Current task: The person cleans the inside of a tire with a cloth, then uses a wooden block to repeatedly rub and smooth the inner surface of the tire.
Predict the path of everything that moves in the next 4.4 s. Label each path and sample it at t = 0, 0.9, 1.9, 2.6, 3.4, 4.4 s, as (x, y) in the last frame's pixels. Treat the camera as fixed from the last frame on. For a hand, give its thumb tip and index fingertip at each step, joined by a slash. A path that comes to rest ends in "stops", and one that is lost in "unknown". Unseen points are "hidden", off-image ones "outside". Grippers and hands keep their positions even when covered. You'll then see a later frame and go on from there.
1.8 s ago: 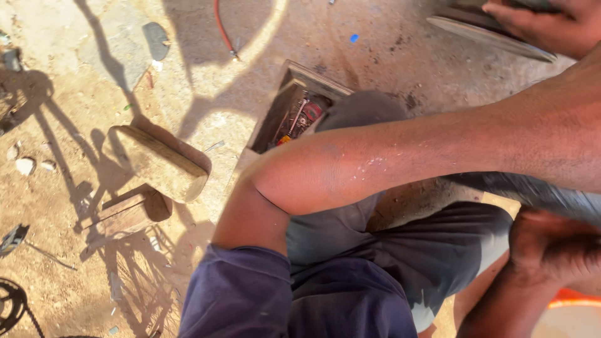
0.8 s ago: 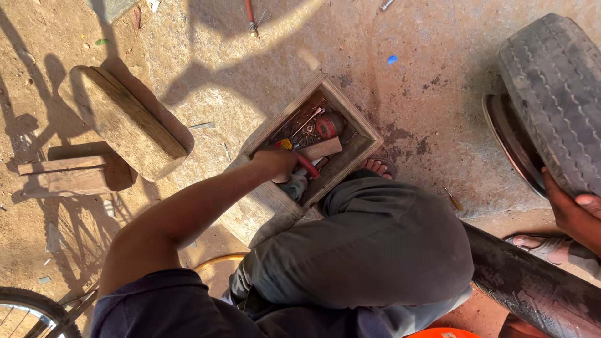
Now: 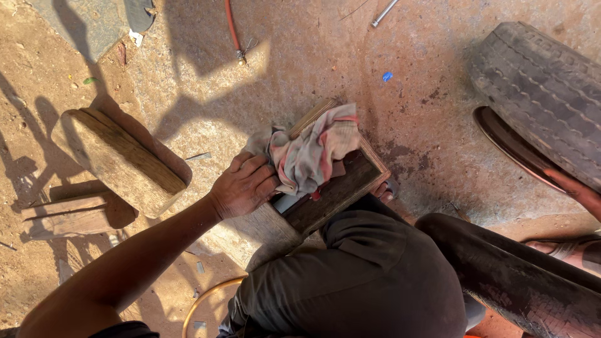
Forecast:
black rubber inner tube: (521, 277) outside outside (509, 241) outside (514, 188)
grey and red cloth: (305, 150) (312, 149) (451, 140) (483, 275) (475, 281) outside
left hand: (274, 189)/(277, 175) (277, 187)/(286, 176) (386, 87)/(399, 91) (443, 195)/(472, 176) (438, 261)/(446, 251) outside/(552, 165)
right hand: outside/(567, 180) outside outside (492, 316)/(471, 267) (552, 327)/(530, 279) outside

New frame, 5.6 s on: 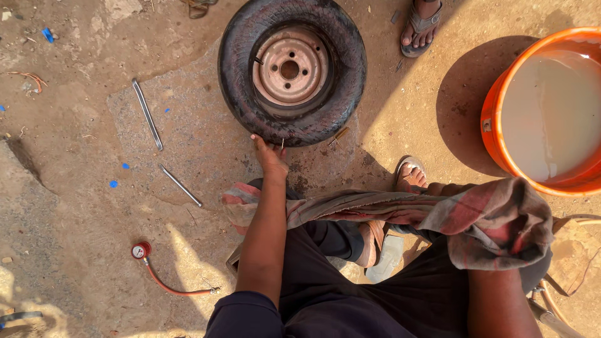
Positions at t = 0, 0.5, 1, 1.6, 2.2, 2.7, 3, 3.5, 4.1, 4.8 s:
black rubber inner tube: (292, 70) (296, 77) (285, 106) (280, 124) (273, 192) (277, 189) (282, 178) (288, 192) stops
grey and red cloth: (455, 218) (466, 220) (465, 222) (455, 225) (430, 293) (327, 301) (280, 289) (317, 279) (317, 256) (290, 241)
tire on rusty wheel rim: (290, 69) (294, 71) (285, 104) (277, 132) (269, 167) stops
left hand: (250, 134)/(256, 134) (311, 107)/(294, 115) (299, 137)/(283, 146) (315, 187)/(297, 157) (305, 241)/(294, 210) (218, 230)/(225, 227) (248, 213)/(234, 207) (262, 235)/(257, 224) (257, 239)/(255, 227) (254, 241)/(257, 229)
right hand: (532, 225)/(507, 193) (543, 233)/(513, 204) (547, 241)/(510, 212) (538, 239)/(491, 214) (487, 294)/(435, 276) (326, 305)/(316, 278) (284, 273)/(277, 263) (323, 267)/(320, 257) (311, 247)/(298, 241) (293, 255)/(276, 244)

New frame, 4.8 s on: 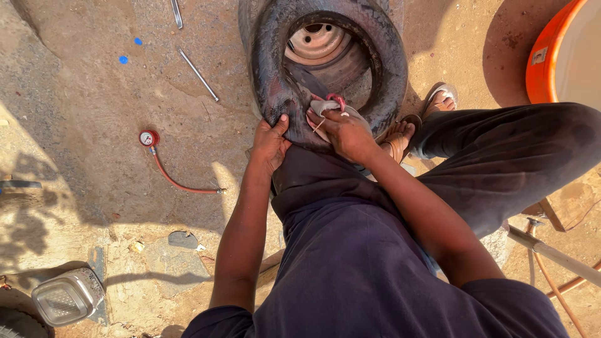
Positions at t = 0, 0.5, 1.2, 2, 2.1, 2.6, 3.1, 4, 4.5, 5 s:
black rubber inner tube: (329, 71) (330, 71) (331, 70) (328, 68) (328, 67) (326, 68) (329, 67) (316, 79) stops
grey and red cloth: (329, 113) (294, 135) (303, 117) (301, 110) (300, 117) (305, 138) (297, 114) (344, 88) (325, 114) (323, 113)
left hand: (287, 113)/(288, 105) (279, 115)/(289, 114) (275, 112)/(295, 114) (272, 110)/(289, 111) (269, 110)/(288, 112) (258, 108)/(295, 116) (260, 107)/(290, 112) (249, 105)/(268, 111) stops
right hand: (328, 128)/(313, 114) (286, 170)/(282, 129) (274, 152)/(291, 109) (278, 155)/(289, 108) (277, 161)/(286, 112) (276, 184)/(276, 131) (271, 157)/(279, 111) (339, 93)/(344, 78) (324, 144)/(308, 130) (319, 137)/(304, 117)

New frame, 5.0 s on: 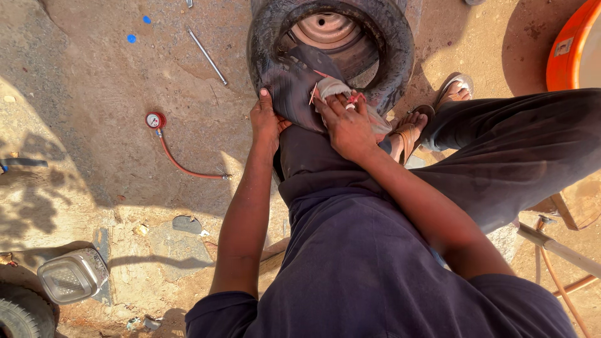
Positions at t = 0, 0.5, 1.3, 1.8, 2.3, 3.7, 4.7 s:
grey and red cloth: (338, 96) (332, 117) (333, 116) (337, 97) (334, 80) (318, 113) (355, 91)
right hand: (332, 121)/(317, 100) (333, 137)/(315, 116) (329, 137)/(318, 112) (327, 122)/(317, 97) (329, 111)/(311, 91) (298, 149)/(289, 114) (339, 125)/(334, 101)

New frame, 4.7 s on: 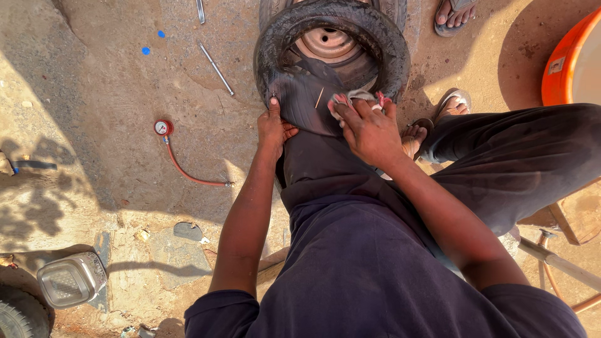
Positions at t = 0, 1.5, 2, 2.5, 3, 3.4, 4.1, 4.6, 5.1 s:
black rubber inner tube: (332, 66) (332, 67) (332, 67) (332, 67) (332, 67) (332, 67) (332, 67) (332, 67) (340, 56)
grey and red cloth: (357, 101) (339, 159) (448, 219) (389, 174) (395, 174) (388, 174) (348, 178) stops
long wooden block: hidden hidden hidden hidden (288, 149) (270, 157) (367, 111) (556, 197) (559, 198)
left hand: (274, 98)/(288, 112) (361, 200)/(352, 164) (272, 137)/(278, 136) (310, 168)/(307, 170) (304, 152)/(292, 151) (280, 154)/(282, 153) (372, 137)/(364, 108) (317, 130)/(300, 135) (341, 88)/(322, 77)
right hand: (341, 133)/(336, 110) (332, 168)/(330, 158) (497, 199)/(472, 190) (459, 259)/(458, 260) (453, 265)/(457, 255) (456, 255)/(463, 244) (358, 180)/(401, 115) (551, 176)/outside (546, 190)/outside

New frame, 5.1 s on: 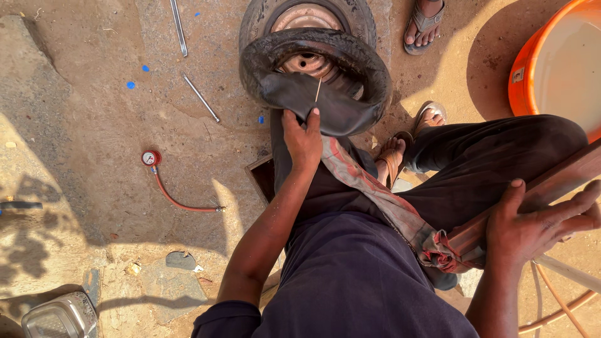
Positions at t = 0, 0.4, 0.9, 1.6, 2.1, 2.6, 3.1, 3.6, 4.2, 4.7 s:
black rubber inner tube: (316, 81) (329, 82) (321, 104) (320, 103) (327, 105) (327, 105) (323, 100) (314, 106) (327, 104) (320, 102)
long wooden block: (531, 199) (513, 192) stops
left hand: (319, 111)/(301, 101) (304, 99)/(302, 79) (270, 140)/(256, 139) (257, 115)/(255, 121) (268, 104)/(248, 98) (279, 139)/(260, 132) (268, 177)/(262, 170) (258, 145)/(257, 144) (304, 139)/(282, 138) (293, 140)/(298, 137)
right hand: (516, 193)/(589, 187) (406, 148)/(438, 107) (306, 123)/(312, 114) (303, 135)/(312, 119) (310, 139)/(321, 126) (284, 118)/(273, 132) (273, 117)/(254, 135) (295, 101)/(260, 114) (315, 105)/(315, 115) (319, 104)/(322, 121)

